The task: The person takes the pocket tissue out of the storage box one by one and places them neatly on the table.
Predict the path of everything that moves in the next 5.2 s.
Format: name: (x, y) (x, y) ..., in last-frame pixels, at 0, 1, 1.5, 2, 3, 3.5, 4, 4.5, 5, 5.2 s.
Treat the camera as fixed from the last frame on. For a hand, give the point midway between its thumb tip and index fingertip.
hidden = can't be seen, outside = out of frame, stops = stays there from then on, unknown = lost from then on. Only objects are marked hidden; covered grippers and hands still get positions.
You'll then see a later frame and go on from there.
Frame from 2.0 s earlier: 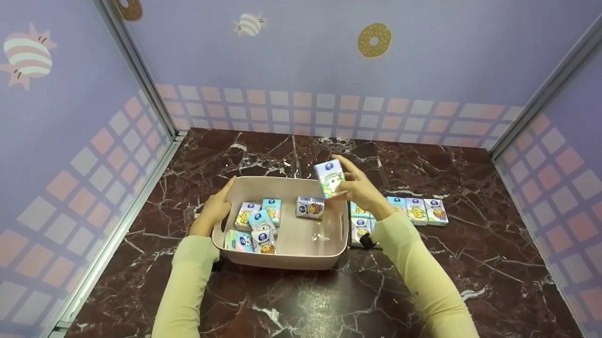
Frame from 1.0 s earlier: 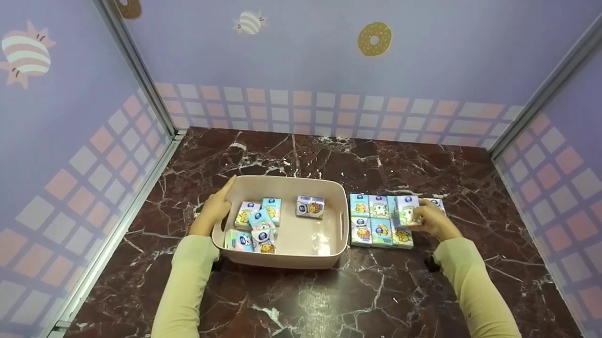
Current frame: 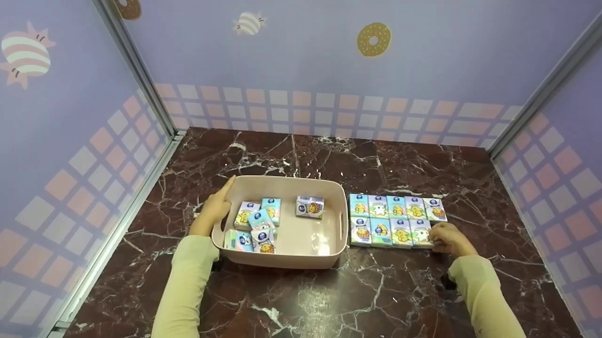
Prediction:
right hand: (426, 231) (420, 211) (395, 198) (365, 187) (296, 185) unknown

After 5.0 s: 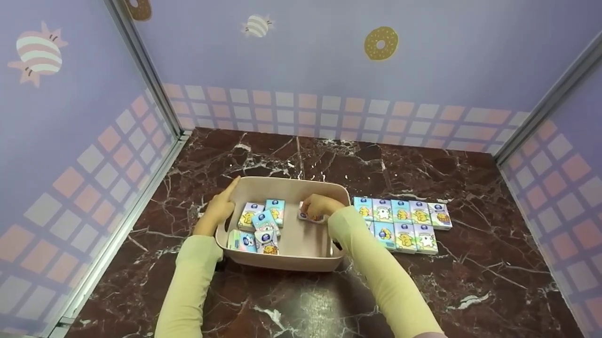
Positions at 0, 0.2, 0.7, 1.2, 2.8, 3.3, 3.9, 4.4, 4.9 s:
purple tissue pack with orange cartoon: (311, 212) (310, 214) (309, 214) (305, 198) (424, 211) (434, 224) (446, 239) stops
right hand: (305, 213) (303, 211) (307, 206) (308, 192) (428, 203) unknown

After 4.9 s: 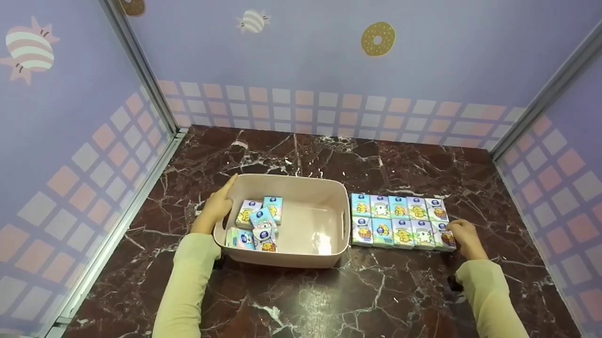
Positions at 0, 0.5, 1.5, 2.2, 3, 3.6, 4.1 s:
right hand: (444, 222) (430, 198) (351, 175) (305, 162) (275, 188) (268, 221) (268, 233)

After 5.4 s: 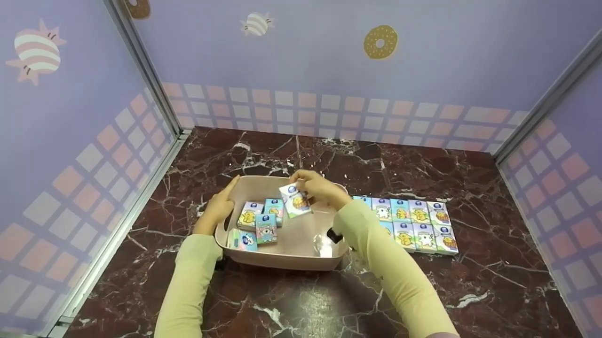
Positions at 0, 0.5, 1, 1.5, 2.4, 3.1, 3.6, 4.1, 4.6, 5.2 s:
purple tissue pack with orange cartoon: (295, 200) (330, 181) (360, 199) (367, 236) (364, 263) (362, 264) (362, 262) (357, 263) stops
right hand: (291, 183) (328, 163) (360, 182) (369, 217) (371, 243) (368, 266) (369, 262) (367, 241) (346, 210) (311, 180)

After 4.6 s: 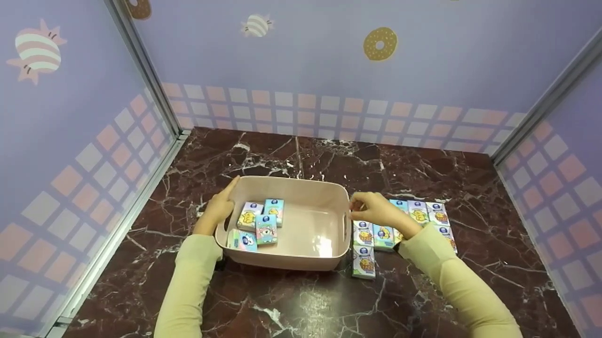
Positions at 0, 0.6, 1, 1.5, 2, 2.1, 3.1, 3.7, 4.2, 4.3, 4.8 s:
blue tissue pack with pink and white cartoon: (266, 229) (266, 229) (266, 229) (266, 229) (266, 229) (266, 229) (266, 237) (277, 232) (283, 208) (284, 204) (306, 192)
right hand: (346, 210) (312, 180) (292, 179) (281, 194) (269, 216) (268, 218) (265, 229) (277, 223) (285, 200) (288, 195) (308, 181)

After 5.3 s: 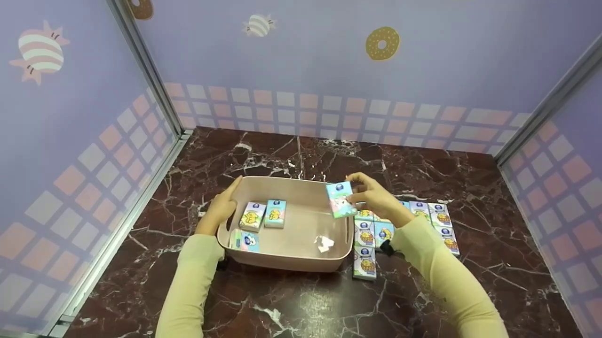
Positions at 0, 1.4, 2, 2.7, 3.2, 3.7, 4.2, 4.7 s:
blue tissue pack with pink and white cartoon: (340, 199) (387, 261) (387, 263) (386, 265) (386, 265) (386, 265) (386, 265) hidden
right hand: (342, 188) (393, 248) (394, 251) (391, 245) (371, 214) (346, 190) (318, 175) (294, 180)

